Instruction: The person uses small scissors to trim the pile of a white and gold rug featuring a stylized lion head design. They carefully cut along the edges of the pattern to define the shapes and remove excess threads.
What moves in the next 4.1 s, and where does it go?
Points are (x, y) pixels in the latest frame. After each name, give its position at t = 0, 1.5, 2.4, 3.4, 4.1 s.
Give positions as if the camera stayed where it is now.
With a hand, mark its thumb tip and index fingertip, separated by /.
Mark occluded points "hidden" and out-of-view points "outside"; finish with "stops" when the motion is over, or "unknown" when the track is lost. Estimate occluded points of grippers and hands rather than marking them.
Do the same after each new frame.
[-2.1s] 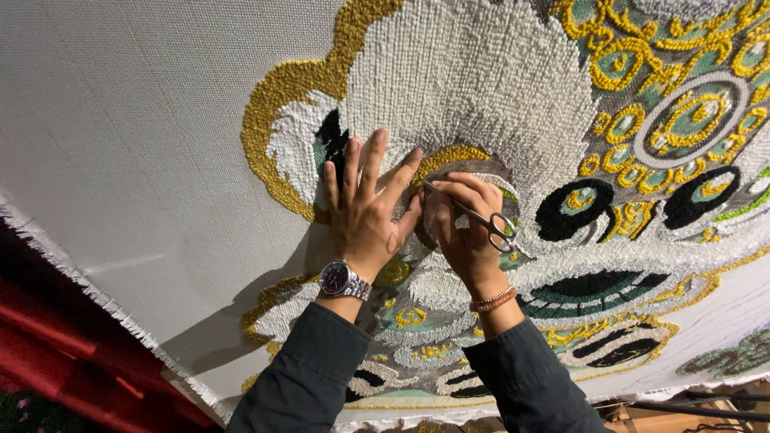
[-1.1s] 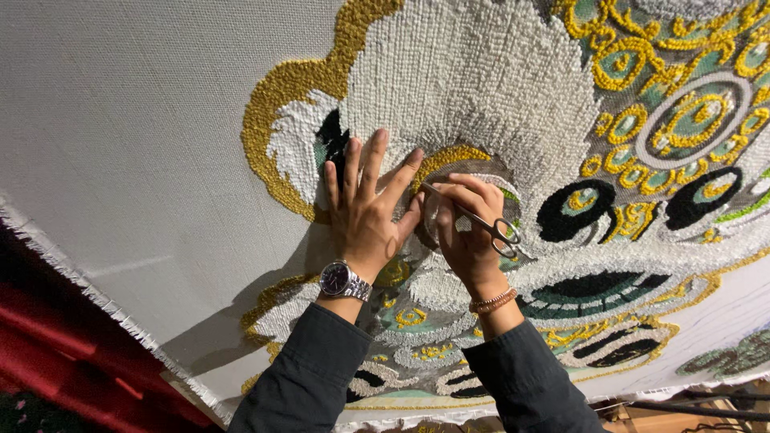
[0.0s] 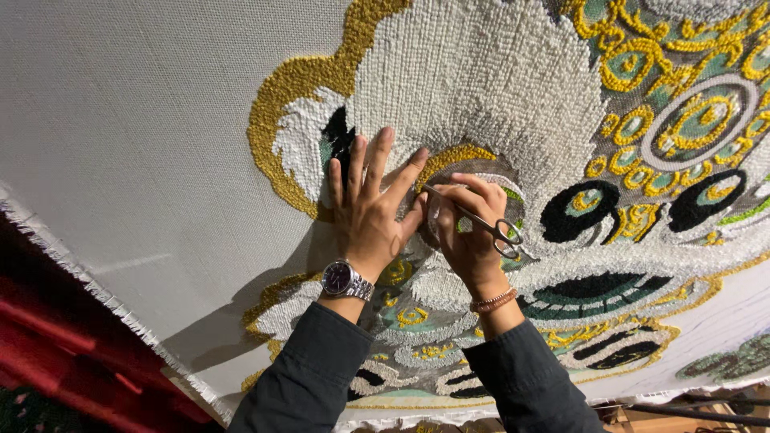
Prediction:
small metal scissors: (478, 220) (473, 212) (481, 213) (481, 208) (495, 213)
left hand: (425, 197)/(425, 152) (425, 198)/(423, 155) (431, 195)/(430, 154) (433, 183)/(437, 145) (434, 182)/(434, 145)
right hand: (443, 199)/(444, 191) (441, 194)/(445, 181) (444, 192)/(451, 180) (447, 189)/(453, 176) (462, 192)/(466, 179)

